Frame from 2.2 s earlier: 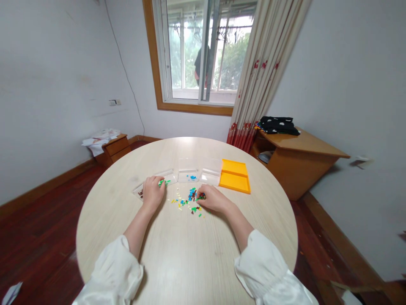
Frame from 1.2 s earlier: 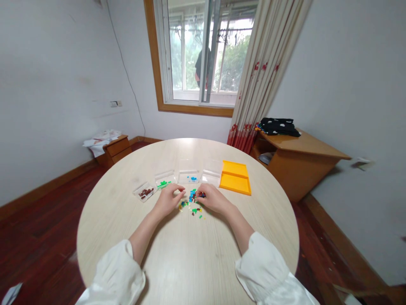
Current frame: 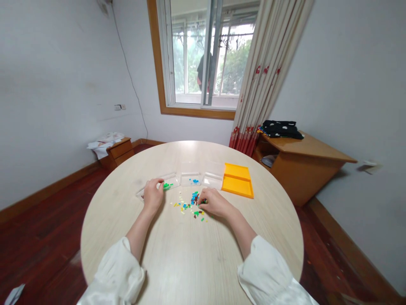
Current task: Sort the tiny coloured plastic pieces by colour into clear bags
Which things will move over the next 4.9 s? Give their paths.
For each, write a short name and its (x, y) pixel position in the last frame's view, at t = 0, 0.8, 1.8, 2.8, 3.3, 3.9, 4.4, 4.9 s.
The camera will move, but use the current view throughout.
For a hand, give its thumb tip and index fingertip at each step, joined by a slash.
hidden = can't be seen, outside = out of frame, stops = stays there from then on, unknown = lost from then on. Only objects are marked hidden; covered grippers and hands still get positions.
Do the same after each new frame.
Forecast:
left hand: (162, 183)/(164, 183) (188, 196)/(189, 194) (166, 185)/(167, 187) (165, 185)/(164, 187) (167, 188)/(168, 190) (164, 191)/(166, 192) (190, 196)/(192, 194) (178, 189)/(180, 191)
right hand: (200, 206)/(197, 207) (198, 197)/(194, 198) (207, 195)/(203, 196) (207, 197)/(201, 198) (207, 198)/(202, 198) (207, 192)/(203, 194) (196, 195)/(193, 194) (201, 193)/(194, 191)

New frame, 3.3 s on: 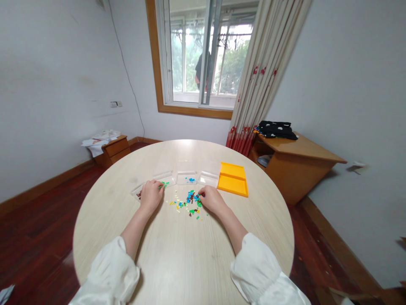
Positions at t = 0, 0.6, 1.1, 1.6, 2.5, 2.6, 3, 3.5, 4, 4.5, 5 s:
small green plastic piece: hidden hidden hidden hidden hidden hidden (203, 190) (201, 190) (202, 186) (195, 188) (186, 190)
left hand: (162, 187)/(164, 188) (160, 190)/(162, 191) (185, 195)/(187, 193) (173, 188)/(175, 189) (160, 185)/(161, 182) (160, 185)/(161, 182) (159, 186)/(161, 183) (160, 186)/(162, 183) (168, 185)/(169, 185) (189, 191)/(190, 192) (187, 190)/(188, 193)
right hand: (203, 196)/(197, 196) (202, 191)/(198, 192) (191, 193)/(188, 193) (196, 192)/(189, 189) (200, 192)/(195, 192) (203, 191)/(198, 192) (203, 192)/(201, 194) (203, 192)/(198, 191) (201, 187)/(197, 188) (188, 189)/(184, 191) (188, 189)/(185, 190)

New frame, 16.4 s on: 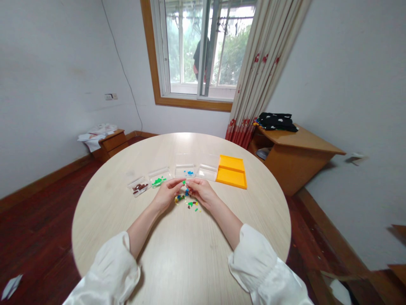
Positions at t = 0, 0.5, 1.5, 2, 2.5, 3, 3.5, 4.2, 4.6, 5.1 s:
small green plastic piece: (184, 182) (184, 182) (184, 182) (184, 183) (184, 185) (182, 183) (170, 178) (169, 195) (166, 205) (167, 206)
left hand: (186, 184)/(186, 180) (186, 184)/(186, 181) (186, 184)/(186, 182) (185, 186)/(186, 182) (186, 189)/(185, 185) (184, 186)/(183, 183) (170, 181)/(172, 181) (168, 200)/(170, 199) (163, 210)/(168, 209) (162, 212)/(166, 209)

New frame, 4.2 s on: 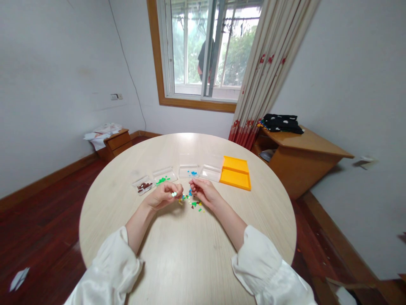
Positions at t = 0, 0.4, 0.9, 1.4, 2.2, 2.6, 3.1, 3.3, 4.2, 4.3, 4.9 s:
small green plastic piece: (174, 194) (172, 204) (172, 205) (171, 203) (170, 201) (171, 200) (170, 202) (170, 201) (169, 173) (165, 171) hidden
left hand: (174, 199)/(175, 198) (169, 209)/(173, 208) (168, 211)/(171, 208) (170, 206)/(171, 208) (168, 207)/(170, 205) (170, 203)/(171, 205) (168, 205)/(170, 205) (168, 205)/(170, 204) (171, 175)/(170, 176) (169, 172)/(166, 172) (163, 176)/(164, 175)

